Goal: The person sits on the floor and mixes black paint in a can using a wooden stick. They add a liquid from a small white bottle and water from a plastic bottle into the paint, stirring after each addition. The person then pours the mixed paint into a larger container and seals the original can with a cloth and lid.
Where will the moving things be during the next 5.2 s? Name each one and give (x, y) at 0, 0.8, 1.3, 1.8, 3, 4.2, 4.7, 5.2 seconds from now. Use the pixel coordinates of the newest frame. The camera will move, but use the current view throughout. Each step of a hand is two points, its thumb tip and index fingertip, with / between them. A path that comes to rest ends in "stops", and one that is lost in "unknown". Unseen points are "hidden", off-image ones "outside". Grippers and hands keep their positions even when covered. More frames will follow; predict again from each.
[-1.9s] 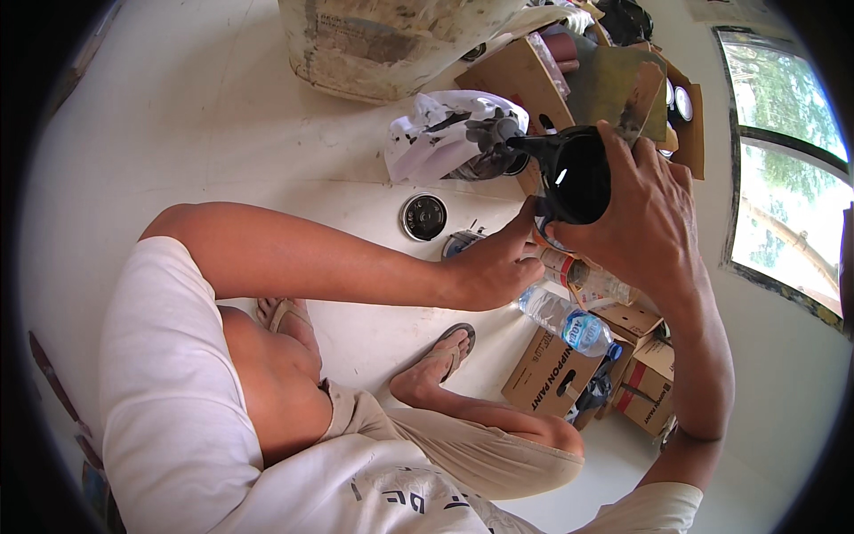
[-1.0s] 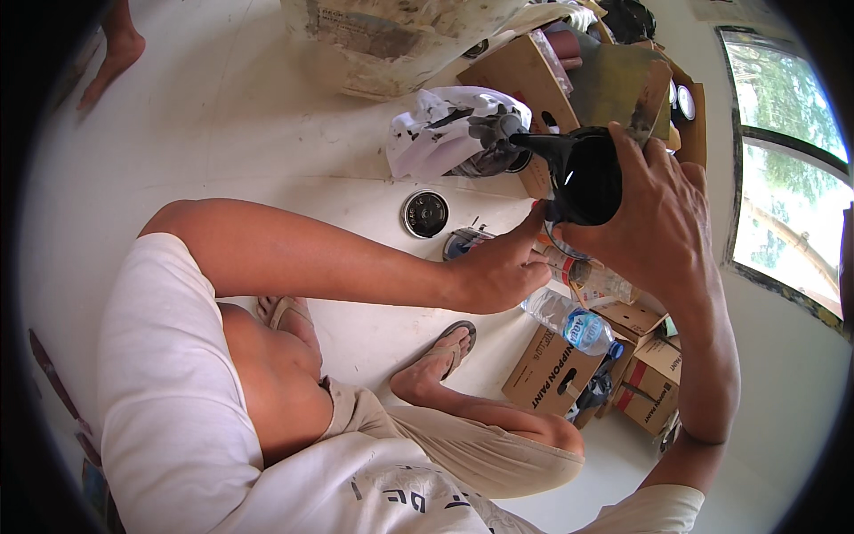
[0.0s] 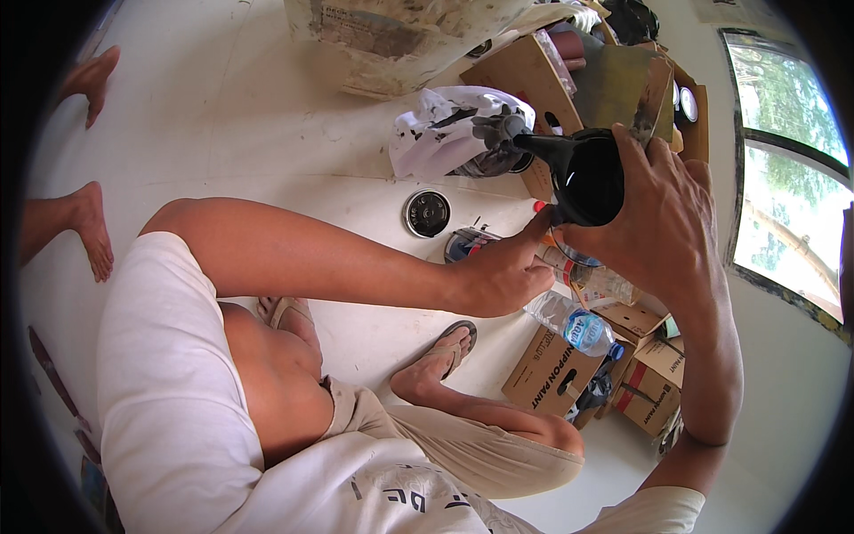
wooden stirring stick: (650, 100) (649, 98) (647, 94) (644, 92) (635, 89) (628, 84) (625, 83) (621, 81)
left hand: (541, 277)/(555, 206) (542, 274)/(556, 216) (544, 276)/(557, 225) (548, 274)/(554, 241) (560, 271)/(556, 240) (559, 273)/(562, 243) (552, 269)/(565, 242) (552, 270)/(566, 245)
right hand: (579, 228)/(627, 138) (575, 225)/(627, 139) (580, 233)/(629, 128) (574, 232)/(626, 129) (569, 226)/(622, 131) (567, 216)/(615, 152) stops

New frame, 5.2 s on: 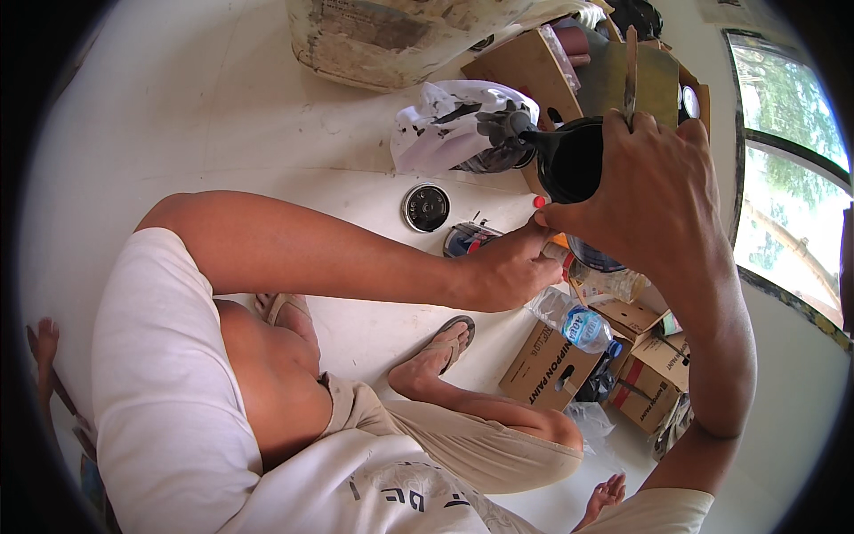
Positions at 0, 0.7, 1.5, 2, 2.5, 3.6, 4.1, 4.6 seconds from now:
wooden stirring stick: (630, 80) (621, 77) (631, 75) (629, 75) (621, 72) (617, 67) stops
left hand: (554, 268)/(568, 243) (556, 270)/(563, 250) (565, 284)/(553, 278) (566, 288)/(553, 282) (559, 277)/(553, 277) (557, 281)/(551, 265) (556, 281)/(545, 269) (550, 278)/(546, 270)
right hand: (565, 216)/(616, 152) (569, 213)/(611, 143) (572, 215)/(619, 144) (570, 214)/(614, 148) (564, 197)/(609, 157) (555, 207)/(608, 149) stops

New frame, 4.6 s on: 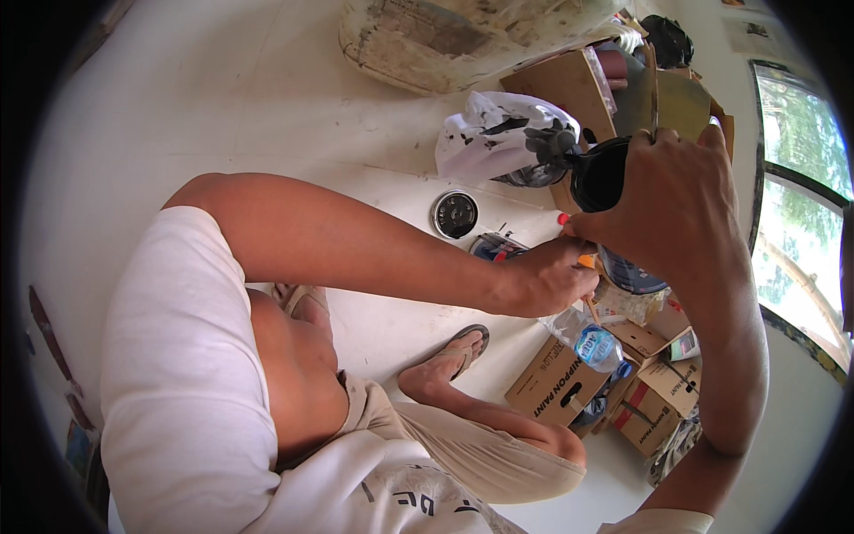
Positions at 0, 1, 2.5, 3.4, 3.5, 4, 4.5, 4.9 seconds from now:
dark paint can with silver rim: (612, 198) (612, 198) (594, 228) (532, 205) stops
dark paint can with gold rim: (496, 248) (496, 248) (496, 248) (496, 248) (496, 248) (490, 263) (536, 282) (572, 259)
wooden stirring stick: (654, 95) (653, 93) (667, 238) (593, 214) (600, 217) stops
left hand: (574, 295)/(572, 287) (580, 298)/(580, 290) (467, 273)/(494, 258) (427, 281)/(438, 280) (427, 280)/(437, 280) (428, 286)/(436, 286) (429, 300)/(440, 298) (436, 311)/(447, 309)
right hand: (590, 221)/(640, 178) (586, 218)/(640, 186) (579, 262)/(652, 221) (509, 231)/(562, 192) (519, 245)/(571, 212) (473, 289)/(524, 242) (523, 306)/(576, 259) (565, 281)/(605, 232)

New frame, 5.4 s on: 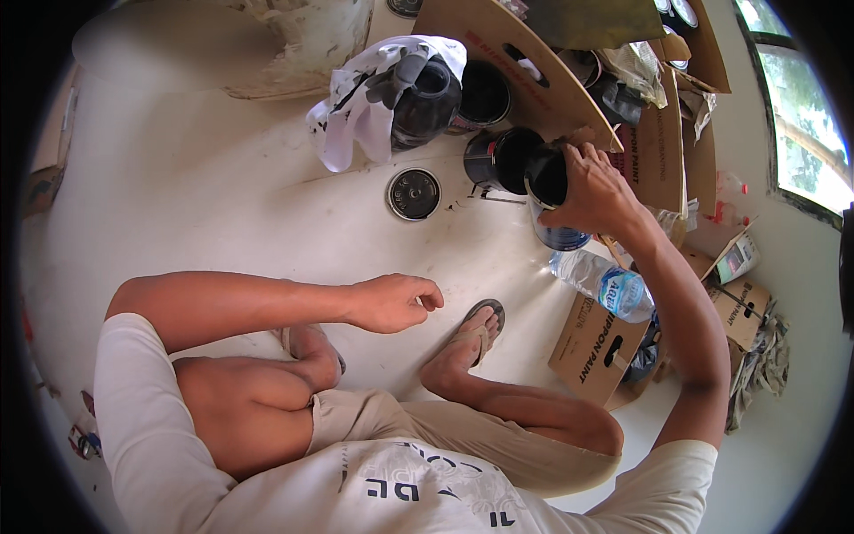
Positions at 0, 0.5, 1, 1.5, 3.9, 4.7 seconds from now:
dark paint can with gold rim: (556, 195) (556, 194) (560, 195) (580, 198) (508, 245) (508, 245)
left hand: (418, 313)/(437, 305) (421, 313)/(438, 306) (421, 314)/(437, 305) (404, 281)/(411, 264) unknown
right hand: (550, 215)/(571, 148) (549, 215)/(570, 145) (565, 230)/(581, 141) (580, 242)/(633, 149) unknown

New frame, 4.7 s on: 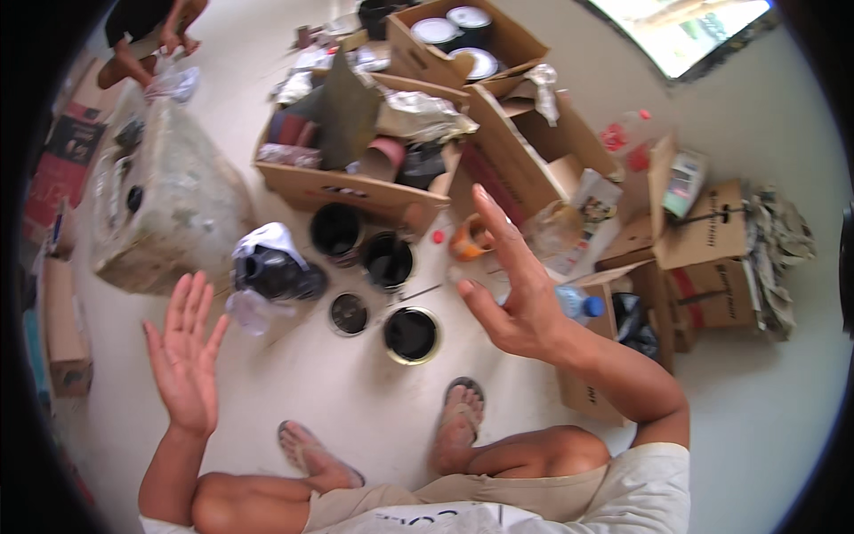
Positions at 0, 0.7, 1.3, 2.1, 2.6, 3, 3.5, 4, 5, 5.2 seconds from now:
clear plastic water bottle: (570, 302) (570, 302) (570, 302) (551, 304) (491, 329) (453, 308) (449, 292) stops
blue bottle cap: (592, 306) (592, 306) (592, 306) (593, 296) (472, 295) (391, 274) (344, 279) (352, 282) (362, 283) (369, 278)
left hand: (142, 319)/(186, 275) (152, 297)/(204, 265) (307, 392)/(327, 377) (512, 366)/(527, 324) (481, 339)/(500, 305) (418, 270)/(391, 275) (362, 279)/(349, 272) (368, 286)/(356, 279) (374, 287)/(360, 281) (381, 280)/(366, 275)

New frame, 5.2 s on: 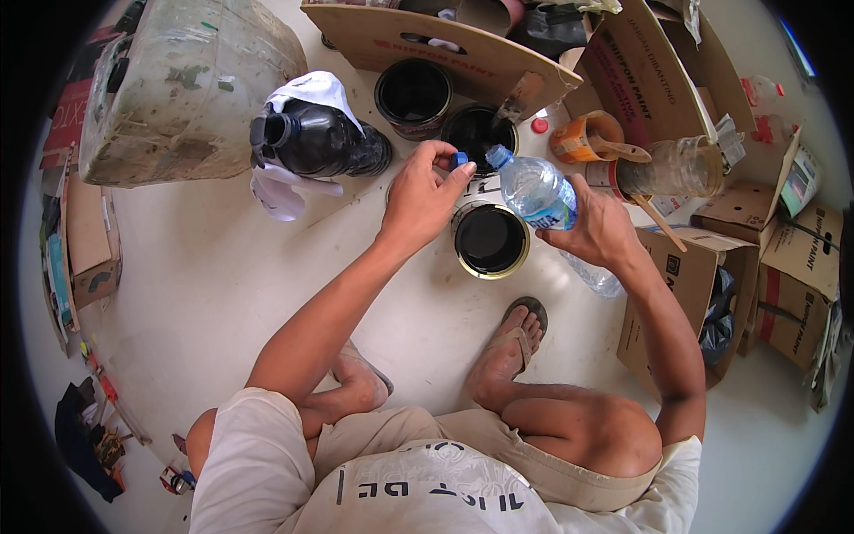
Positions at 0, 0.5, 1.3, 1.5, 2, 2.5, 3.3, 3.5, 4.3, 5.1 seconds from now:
wooden stirring stick: (518, 100) (518, 100) (518, 100) (518, 100) (518, 100) (518, 100) (518, 100) (518, 100) (499, 137) (487, 138)
clear plastic water bottle: (550, 203) (566, 205) (599, 209) stops
blue bottle cap: (459, 160) (541, 147) (656, 220) stops
round paint can lid: (412, 195) (412, 195) (412, 195) (412, 195) (415, 212) (453, 209) (499, 236) stops
left hand: (473, 166)/(452, 155) (560, 164)/(538, 143) (362, 421)/(382, 390) (357, 290)/(360, 283) (393, 205)/(383, 204) (423, 247)/(429, 225) (480, 279)/(502, 258) (468, 327)/(496, 286) (414, 444)/(435, 388) (388, 480)/(426, 421)
right hand: (546, 232)/(569, 190) (547, 233)/(576, 180) (565, 244)/(594, 213) (557, 281)/(556, 274) (540, 271)/(533, 260) (540, 272)/(533, 264) (528, 288)/(519, 275) (501, 241)/(509, 191) (491, 146)/(490, 129) (480, 139)/(480, 136)

